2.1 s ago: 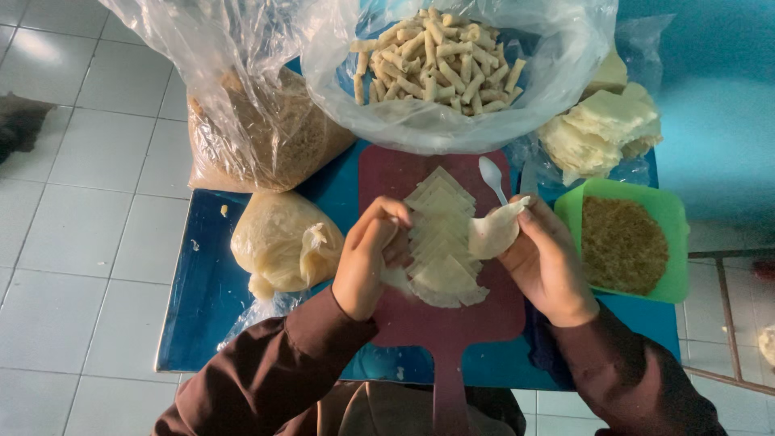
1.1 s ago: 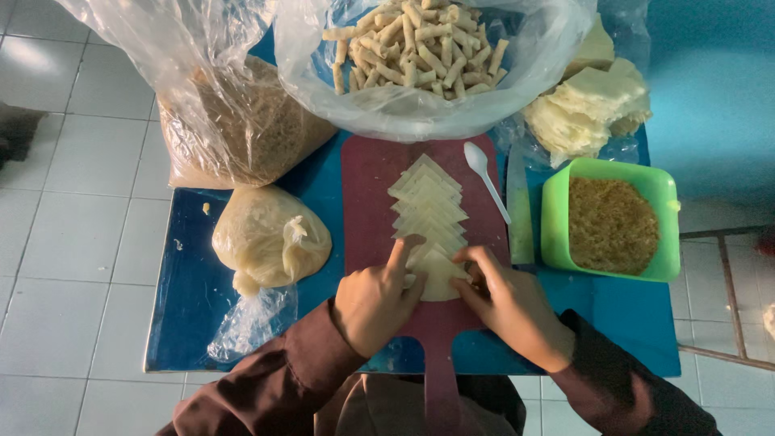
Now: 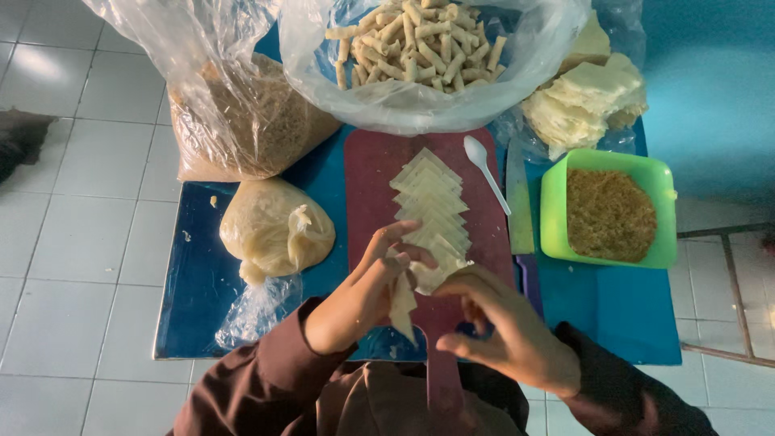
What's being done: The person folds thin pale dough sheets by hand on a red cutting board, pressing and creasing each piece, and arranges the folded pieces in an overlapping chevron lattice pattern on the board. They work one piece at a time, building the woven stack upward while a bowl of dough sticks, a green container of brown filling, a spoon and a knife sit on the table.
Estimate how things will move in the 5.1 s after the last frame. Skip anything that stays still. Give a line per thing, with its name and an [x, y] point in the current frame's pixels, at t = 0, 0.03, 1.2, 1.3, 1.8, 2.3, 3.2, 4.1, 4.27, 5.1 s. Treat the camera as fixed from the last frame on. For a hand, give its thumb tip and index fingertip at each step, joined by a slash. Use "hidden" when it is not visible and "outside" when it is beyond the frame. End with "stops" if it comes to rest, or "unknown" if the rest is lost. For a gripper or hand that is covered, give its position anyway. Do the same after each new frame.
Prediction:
white plastic spoon: [481, 160] [481, 160] [481, 160] [481, 160] [481, 160] [481, 154] [452, 206] [467, 245] [458, 239] [462, 235]
plastic bag of pale yellow paste: [276, 229] [276, 229] [276, 229] [276, 229] [276, 229] [276, 229] [279, 220] [316, 238] stops
thin pale dough sheet: [402, 305] [408, 296] [450, 286] [450, 286] [446, 289] [439, 287] stops
left hand: [400, 261]/[416, 222] [400, 262]/[417, 221] [422, 285]/[433, 242] [422, 285]/[433, 242] [417, 281]/[431, 249] [379, 285]/[384, 257] [350, 238]/[356, 220] [406, 280]/[396, 262] [399, 281]/[400, 263] [412, 285]/[412, 263]
right hand: [440, 339]/[437, 292] [437, 344]/[435, 296] [464, 287]/[464, 264] [465, 286]/[465, 264] [463, 289]/[468, 263] [497, 180]/[498, 167] [473, 230]/[472, 220] [472, 275]/[469, 267] [466, 270]/[462, 260] [471, 266]/[466, 255]

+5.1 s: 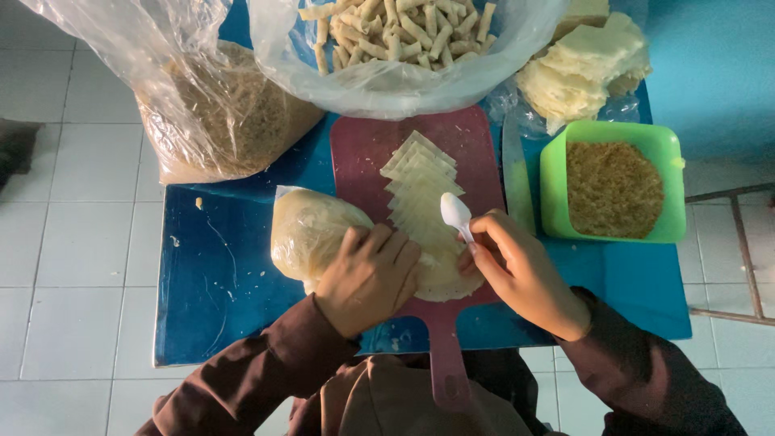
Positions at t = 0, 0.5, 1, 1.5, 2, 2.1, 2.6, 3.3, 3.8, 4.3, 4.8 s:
white plastic spoon: [460, 219] [467, 234] [450, 265] [435, 265] [424, 268] [426, 267] [431, 269] [422, 267] [426, 264] [424, 253] [449, 234]
left hand: [414, 273]/[411, 250] [407, 266]/[419, 242] [404, 269]/[411, 251] [415, 261]/[408, 243] [409, 265]/[407, 246] [408, 266]/[406, 247] [407, 271]/[406, 253] [405, 275]/[406, 258] [400, 271]/[397, 256] [365, 254]/[347, 242] [334, 221]/[291, 209]
right hand: [473, 250]/[467, 239] [490, 251]/[485, 235] [456, 294]/[457, 269] [443, 304]/[438, 276] [436, 317]/[429, 281] [435, 317]/[431, 284] [437, 315]/[433, 284] [430, 319]/[425, 285] [435, 309]/[430, 280] [452, 295]/[434, 264] [471, 244]/[465, 229]

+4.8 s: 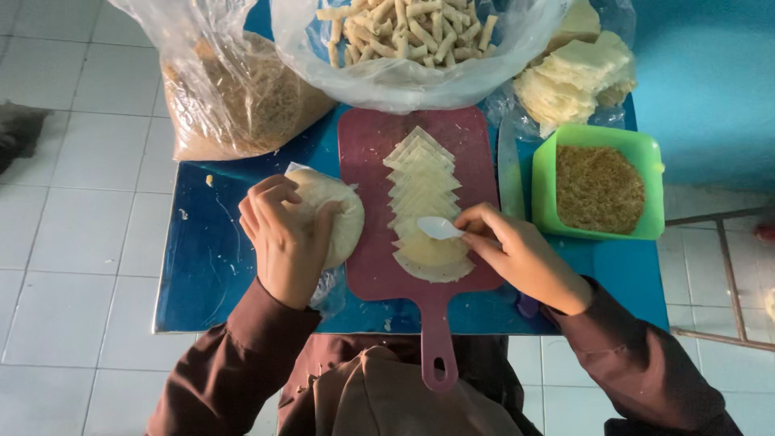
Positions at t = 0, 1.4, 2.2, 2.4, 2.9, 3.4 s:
white plastic spoon: [444, 229] [456, 230] [444, 247] [444, 248] [447, 222] [454, 211]
left hand: [334, 211]/[294, 196] [431, 298]/[437, 265] [410, 288]/[417, 251] [417, 305]/[433, 265] [422, 302]/[437, 265] [423, 299]/[437, 264]
right hand: [464, 242]/[459, 227] [481, 234]/[476, 221] [476, 258]/[464, 244] [479, 259]/[461, 242] [480, 239]/[462, 221] [477, 218]/[475, 207]

